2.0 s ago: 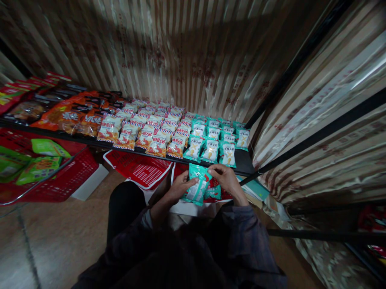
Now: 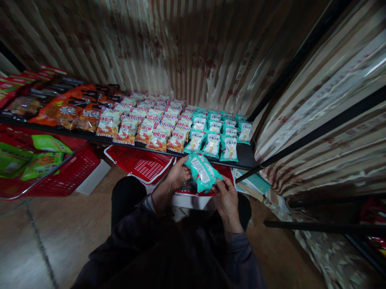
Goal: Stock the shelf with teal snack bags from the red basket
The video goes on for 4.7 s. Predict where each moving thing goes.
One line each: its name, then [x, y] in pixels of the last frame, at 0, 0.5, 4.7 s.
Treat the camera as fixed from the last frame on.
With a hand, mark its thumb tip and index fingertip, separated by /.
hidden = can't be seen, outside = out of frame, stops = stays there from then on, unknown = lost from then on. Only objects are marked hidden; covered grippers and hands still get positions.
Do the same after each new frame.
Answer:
teal snack bag: [203, 172] [204, 174] [244, 164]
left hand: [189, 157]/[192, 161] [193, 155]/[195, 158] [236, 174]/[236, 168]
right hand: [217, 178]/[218, 177] [217, 182]/[221, 173] [249, 171]/[246, 167]

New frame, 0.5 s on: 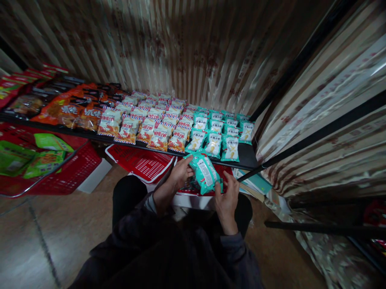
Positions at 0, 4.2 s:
teal snack bag: [205, 173] [245, 164]
left hand: [194, 155]/[196, 158] [237, 174]/[237, 168]
right hand: [218, 182]/[222, 173] [250, 171]/[247, 167]

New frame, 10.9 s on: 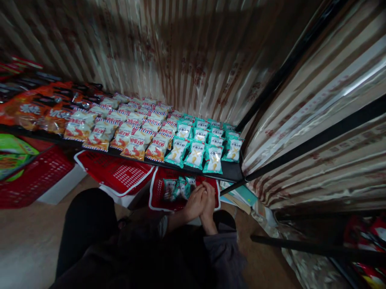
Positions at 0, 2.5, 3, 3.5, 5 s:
teal snack bag: hidden [177, 204] [174, 211] [176, 194] [174, 199]
left hand: [201, 194]/[207, 190] [170, 192]/[173, 194] unknown

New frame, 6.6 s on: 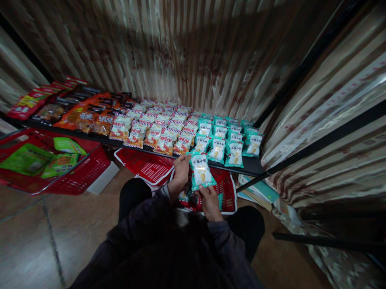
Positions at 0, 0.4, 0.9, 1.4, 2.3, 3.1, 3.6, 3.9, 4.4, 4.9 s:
teal snack bag: [201, 172] [199, 173] [197, 173] [197, 173] [197, 175] [209, 170] [208, 168] [209, 168] [208, 169] [207, 170]
left hand: [193, 153]/[189, 160] [195, 156]/[191, 159] [192, 157]/[188, 158] [192, 156]/[188, 157] [194, 156]/[191, 158] [205, 167]/[203, 166] [205, 167]/[201, 166] [205, 167]/[202, 166] [204, 167]/[204, 167] [205, 167]/[204, 170]
right hand: [199, 185]/[202, 185] [199, 186]/[202, 189] [206, 184]/[207, 184] [205, 185]/[206, 187] [205, 187]/[204, 190] [215, 184]/[212, 186] stops

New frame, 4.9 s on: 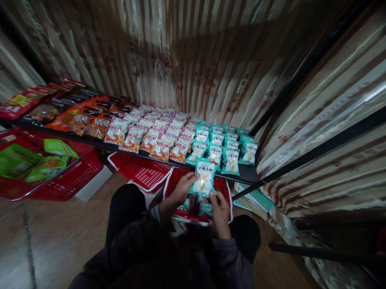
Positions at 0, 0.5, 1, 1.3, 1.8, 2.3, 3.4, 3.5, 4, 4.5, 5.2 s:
teal snack bag: [203, 178] [202, 176] [202, 176] [200, 174] [201, 177] [203, 177] [211, 180] [211, 180] [216, 183] [205, 188] [205, 188]
left hand: [201, 175]/[200, 177] [200, 173]/[200, 175] [201, 173]/[199, 174] [200, 172]/[198, 172] [200, 173]/[198, 174] [202, 173]/[199, 175] [207, 181]/[207, 178] [207, 181]/[207, 179] [207, 180]/[207, 178] [207, 170]/[206, 171] [207, 170]/[205, 169]
right hand: [211, 193]/[209, 198] [208, 192]/[207, 197] [208, 192]/[207, 195] [208, 192]/[210, 187] [209, 192]/[211, 188] [212, 194]/[211, 186] [204, 196]/[216, 183] [203, 196]/[216, 183] [215, 195]/[217, 187] [212, 199]/[206, 193] [212, 198]/[206, 193]

